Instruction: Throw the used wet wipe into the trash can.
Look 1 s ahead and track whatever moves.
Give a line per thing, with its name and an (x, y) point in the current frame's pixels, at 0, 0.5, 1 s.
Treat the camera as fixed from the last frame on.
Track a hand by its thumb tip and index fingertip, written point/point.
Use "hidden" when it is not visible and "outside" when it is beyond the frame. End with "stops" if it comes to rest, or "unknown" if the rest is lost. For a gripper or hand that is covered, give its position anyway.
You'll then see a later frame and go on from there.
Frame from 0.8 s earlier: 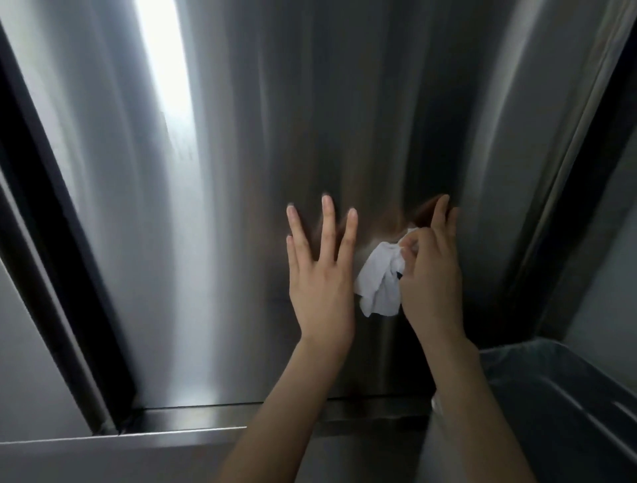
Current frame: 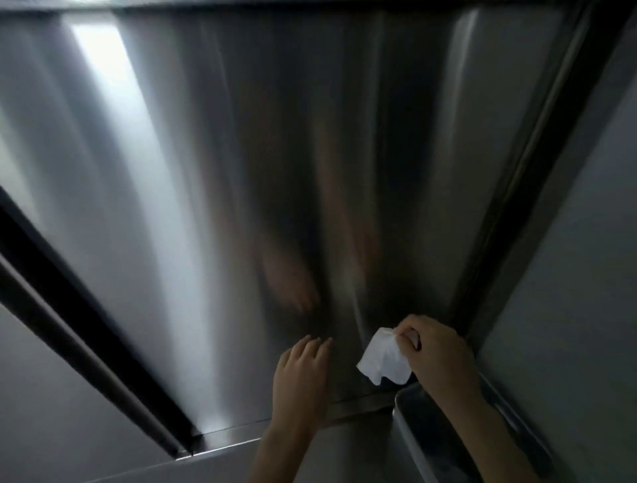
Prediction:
white wet wipe: (385, 357) outside hidden
left hand: (331, 362)/(335, 328) (481, 253)/(457, 199) unknown
right hand: (400, 331)/(397, 337) outside unknown

